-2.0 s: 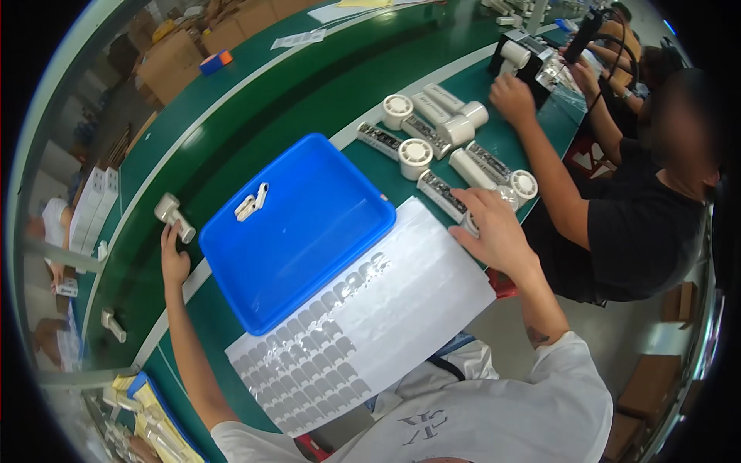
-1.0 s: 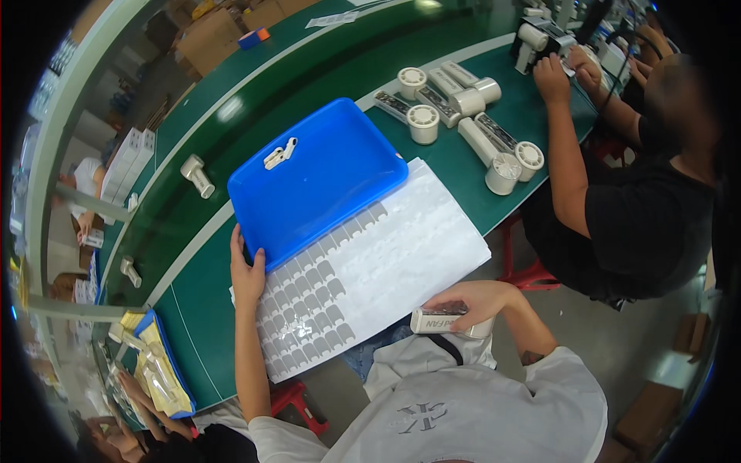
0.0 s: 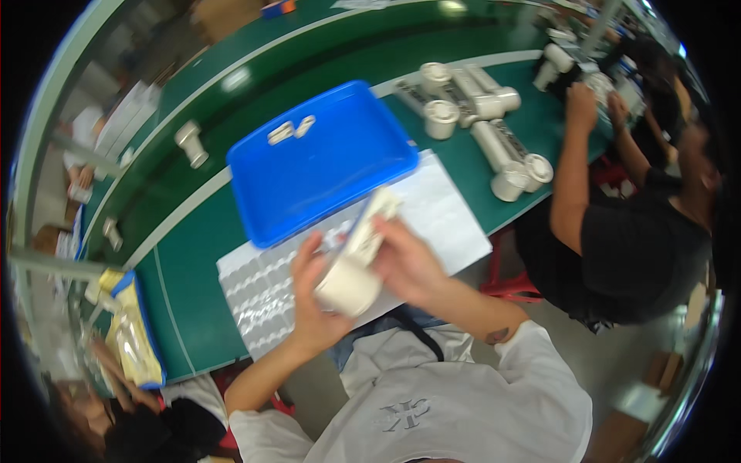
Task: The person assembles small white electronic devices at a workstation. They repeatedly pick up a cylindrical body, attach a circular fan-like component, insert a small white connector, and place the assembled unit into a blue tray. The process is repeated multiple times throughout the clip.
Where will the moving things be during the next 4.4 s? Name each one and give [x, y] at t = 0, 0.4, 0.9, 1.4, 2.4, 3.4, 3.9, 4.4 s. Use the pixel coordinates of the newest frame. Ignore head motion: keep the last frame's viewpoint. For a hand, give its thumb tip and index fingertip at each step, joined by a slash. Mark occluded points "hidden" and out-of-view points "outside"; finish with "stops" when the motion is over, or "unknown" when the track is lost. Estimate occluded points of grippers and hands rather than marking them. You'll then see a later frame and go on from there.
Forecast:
white handheld fan: [357, 257] [306, 267] [354, 263] [362, 255] [370, 252] [362, 236] [372, 252] [375, 262]
small white oblong cover piece: [304, 126] [304, 126] [307, 134] [369, 202] [375, 246] [375, 229] [382, 249] hidden
left hand: [368, 296]/[315, 256] [323, 299]/[251, 259] [363, 278]/[318, 241] [369, 275]/[324, 237] [374, 261]/[373, 240] [365, 248]/[370, 223] [366, 261]/[370, 247] [373, 276]/[368, 241]
right hand: [380, 214]/[367, 203] [339, 157]/[331, 141] [318, 132]/[309, 129] [374, 212]/[349, 182] [393, 250]/[391, 236] [391, 246]/[390, 236] [388, 256]/[384, 238] [394, 271]/[387, 249]

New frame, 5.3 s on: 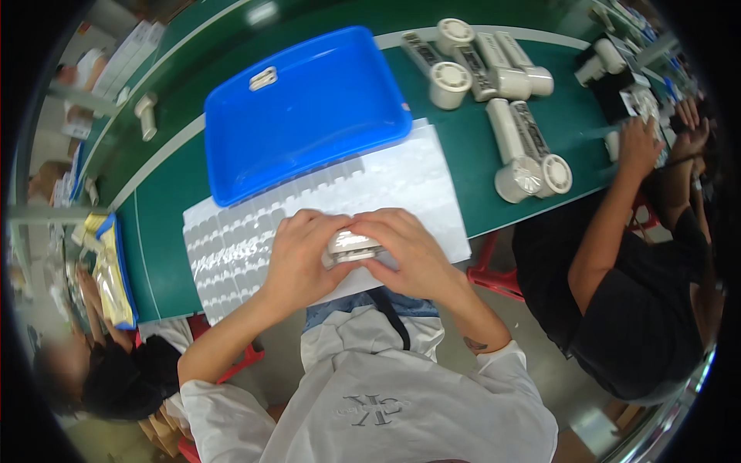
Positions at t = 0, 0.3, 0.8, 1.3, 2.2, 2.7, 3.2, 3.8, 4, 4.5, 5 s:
white handheld fan: [351, 247] [337, 252] [336, 244] [337, 243] [360, 243] [218, 221] [249, 267] [255, 271] [264, 266] [325, 247] [365, 252]
gray sticker: [353, 175] [353, 175] [353, 175] [353, 175] [353, 175] [353, 175] [353, 175] [360, 179] [376, 182] [374, 279] [314, 276]
left hand: [349, 263]/[347, 223] [340, 268]/[334, 228] [335, 260]/[334, 221] [338, 259]/[338, 221] [360, 255]/[352, 218] [226, 243]/[204, 201] [242, 262]/[248, 223] [253, 276]/[254, 223] [273, 269]/[261, 223] [363, 246]/[345, 236] [384, 261]/[366, 238]
right hand: [367, 264]/[353, 229] [359, 269]/[344, 235] [358, 262]/[347, 232] [358, 260]/[348, 231] [377, 248]/[364, 218] [396, 219]/[391, 195] [372, 181]/[365, 167] [368, 186]/[365, 173] [375, 195]/[375, 178] [405, 269]/[432, 226] [363, 274]/[362, 235]

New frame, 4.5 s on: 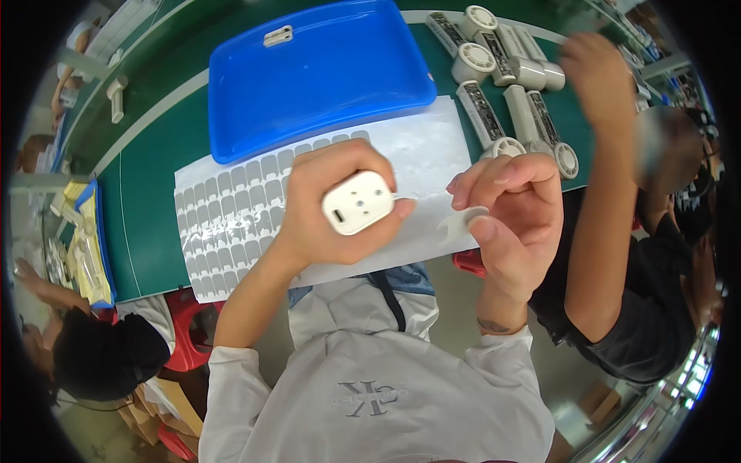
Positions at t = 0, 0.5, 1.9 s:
white handheld fan: [358, 203] [394, 213] [394, 210]
gray sticker: [462, 222] [373, 220] [366, 211]
left hand: [398, 205]/[383, 192] [413, 224]/[398, 198] [421, 224]/[401, 194]
right hand: [458, 225]/[494, 181] [406, 232]/[421, 185] [404, 225]/[408, 186]

